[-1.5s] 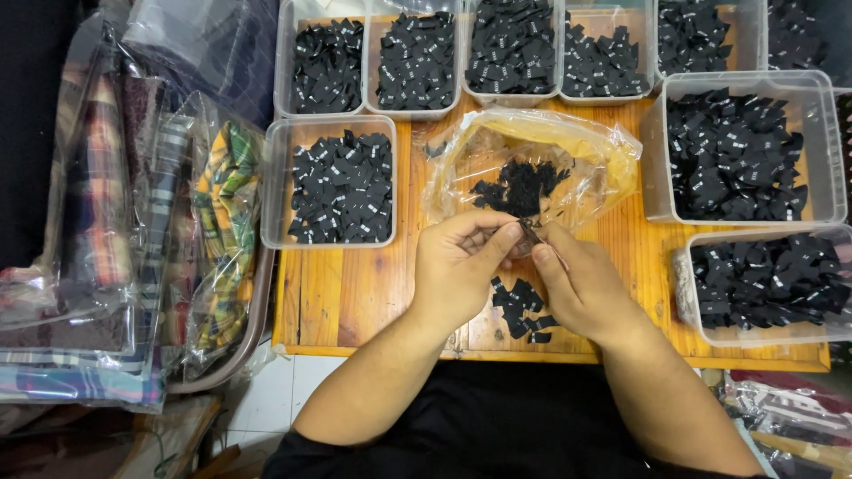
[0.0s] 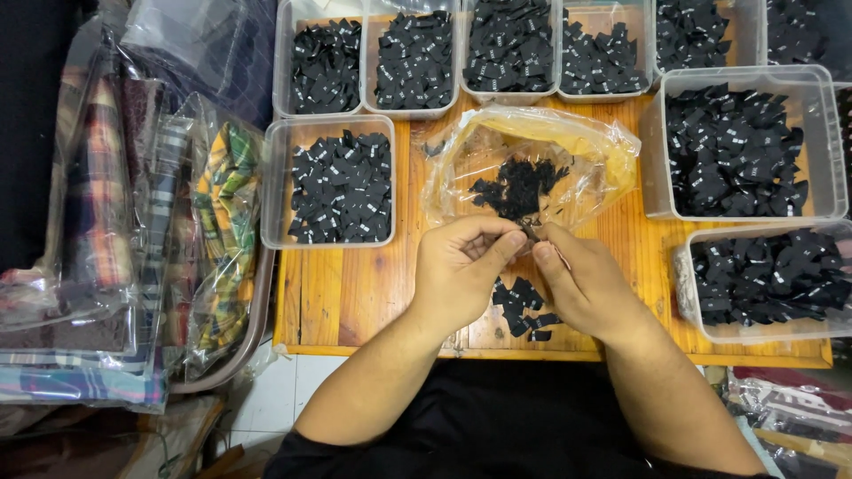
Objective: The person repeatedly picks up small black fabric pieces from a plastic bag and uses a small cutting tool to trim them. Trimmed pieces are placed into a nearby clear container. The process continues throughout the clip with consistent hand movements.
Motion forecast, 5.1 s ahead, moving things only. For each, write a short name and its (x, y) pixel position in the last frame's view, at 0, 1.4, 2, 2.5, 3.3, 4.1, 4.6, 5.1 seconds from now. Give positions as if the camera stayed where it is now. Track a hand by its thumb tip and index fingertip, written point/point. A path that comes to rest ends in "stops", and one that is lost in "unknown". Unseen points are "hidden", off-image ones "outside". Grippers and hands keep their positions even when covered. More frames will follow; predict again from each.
small pink-handled thread snips: (535, 237) (556, 232) (536, 244) (534, 242) stops
left hand: (521, 231)/(524, 222) (510, 228)/(510, 214) (509, 224)/(515, 205) (515, 226)/(519, 216) (521, 231)/(522, 226) stops

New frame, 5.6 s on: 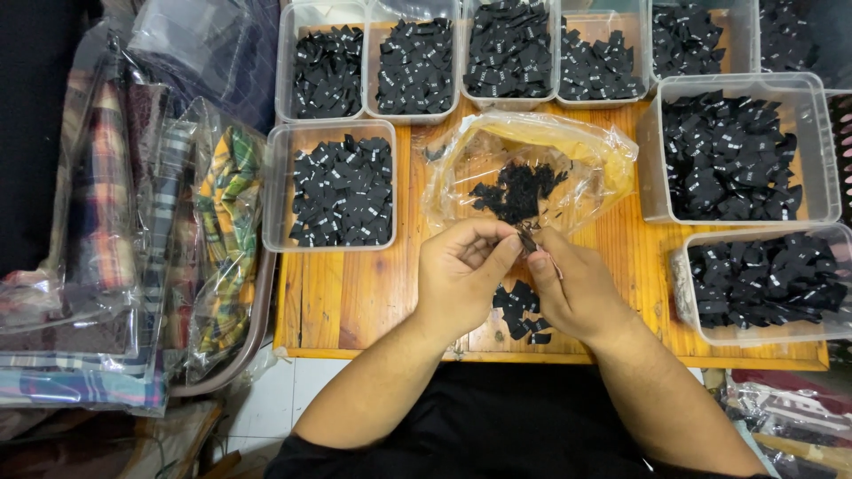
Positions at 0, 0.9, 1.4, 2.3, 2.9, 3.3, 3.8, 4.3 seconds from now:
small pink-handled thread snips: (528, 243) (551, 235) (569, 226) (569, 234) (566, 233) (563, 238) (560, 237) (550, 241)
small black fabric label: (520, 232) (521, 228) (509, 218) hidden hidden hidden hidden hidden
left hand: (516, 237)/(518, 231) (511, 232)/(516, 221) (496, 229)/(510, 206) (412, 114)/(421, 106) (475, 229)/(482, 228) (493, 302)/(497, 290) (504, 300)/(512, 295) (498, 248)/(496, 238)
right hand: (534, 252)/(522, 261) (558, 230)/(534, 257) (581, 234)/(555, 257) (581, 240)/(554, 265) (575, 238)/(552, 263) (572, 245)/(548, 263) (569, 247)/(547, 262) (560, 249)/(539, 269)

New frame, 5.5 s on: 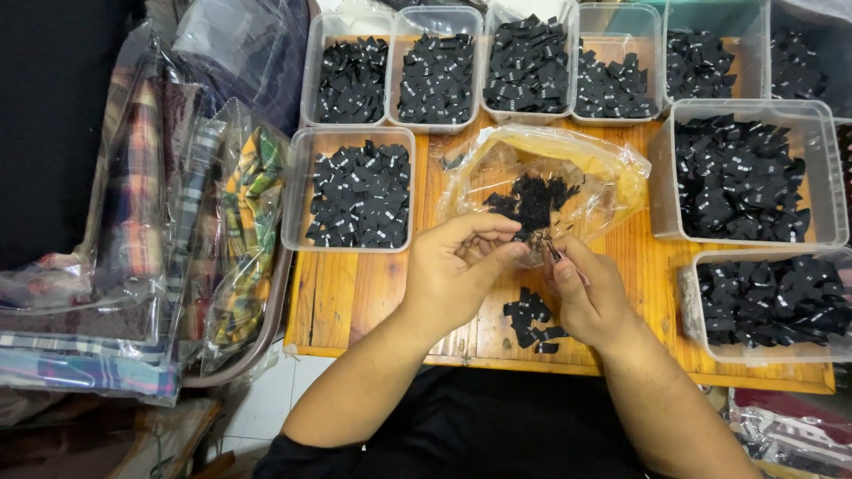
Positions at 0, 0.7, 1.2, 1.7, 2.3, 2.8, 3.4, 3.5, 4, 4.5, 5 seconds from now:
small pink-handled thread snips: (555, 254) (545, 258) (542, 262) (540, 261) (538, 260) (538, 256) (567, 248) (566, 249) (587, 259) (564, 273) (582, 258)
small black fabric label: (522, 236) (529, 244) (534, 247) (534, 248) (533, 249) (531, 248) (522, 231) (525, 234) (532, 247) (526, 246) (534, 259)
left hand: (528, 246)/(523, 227) (519, 243)/(526, 232) (528, 250)/(530, 238) (529, 253)/(530, 241) (527, 252)/(529, 242) (522, 252)/(525, 244) (514, 237)/(520, 222) (516, 240)/(519, 225) (528, 253)/(523, 228) (521, 253)/(519, 223) (528, 265)/(531, 230)
right hand: (566, 259)/(542, 276) (548, 266)/(527, 267) (545, 266)/(528, 267) (548, 267)/(527, 274) (546, 268)/(531, 279) (546, 260)/(535, 282) (581, 253)/(555, 277) (582, 254)/(557, 283) (560, 257)/(555, 240) (533, 273)/(530, 261) (539, 265)/(541, 261)

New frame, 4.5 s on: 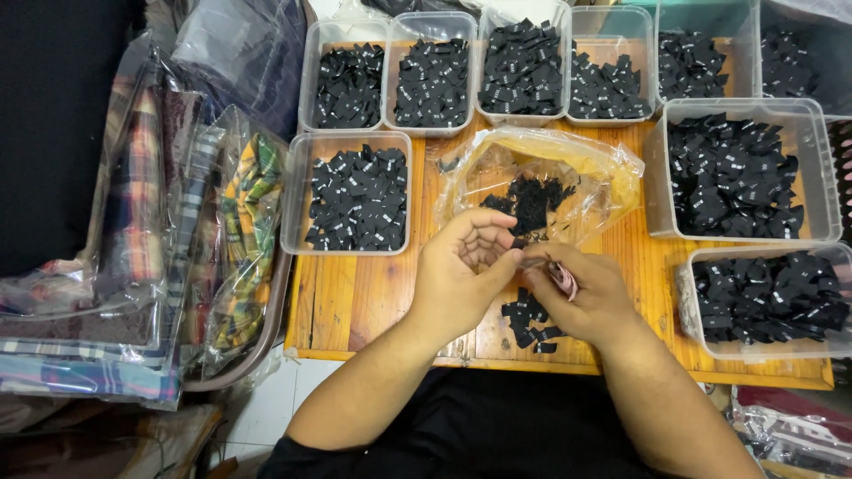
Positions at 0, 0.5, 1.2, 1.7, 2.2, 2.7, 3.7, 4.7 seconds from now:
small pink-handled thread snips: (559, 273) (576, 258) (552, 256) (542, 265) (538, 265) (537, 266) (553, 253) (574, 246)
left hand: (516, 253)/(513, 224) (523, 265)/(525, 231) (518, 248)/(525, 238) (525, 255)/(527, 253) (526, 257)/(526, 255) (526, 257)/(529, 251) (516, 253)/(522, 247) (429, 121)/(441, 112)
right hand: (529, 273)/(525, 261) (534, 265)/(536, 260) (555, 261)/(534, 263) (543, 271)/(527, 272) (542, 275)/(526, 275) (544, 272)/(529, 282) (562, 260)/(547, 284) (585, 251)/(560, 276)

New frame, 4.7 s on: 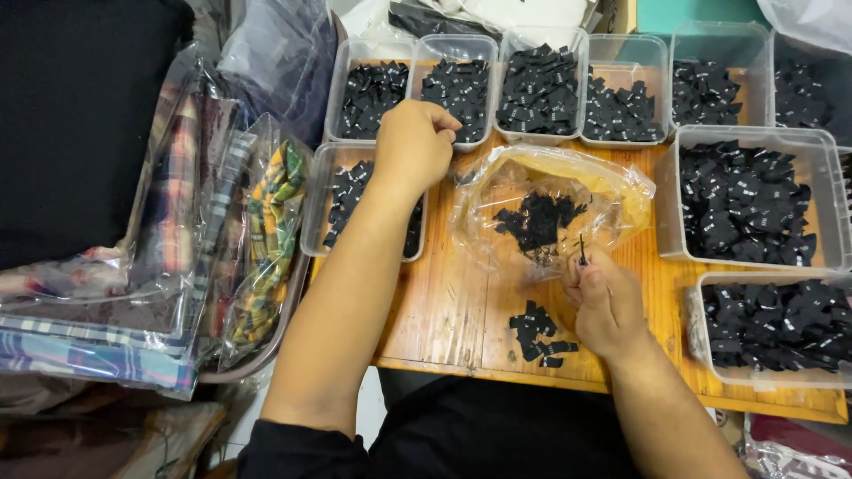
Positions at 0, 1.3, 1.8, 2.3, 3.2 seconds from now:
small pink-handled thread snips: (583, 259) (597, 257) (597, 257) (588, 274) (599, 270)
small black fabric label: hidden hidden hidden (537, 278) (556, 266)
left hand: (448, 134)/(459, 126) (522, 320)/(525, 315) (539, 323)/(533, 324) (529, 279)/(539, 248) (553, 272)/(558, 256)
right hand: (594, 264)/(569, 289) (606, 267)/(576, 280) (606, 266)/(574, 282) (540, 288)/(551, 273) (556, 271)/(554, 266)

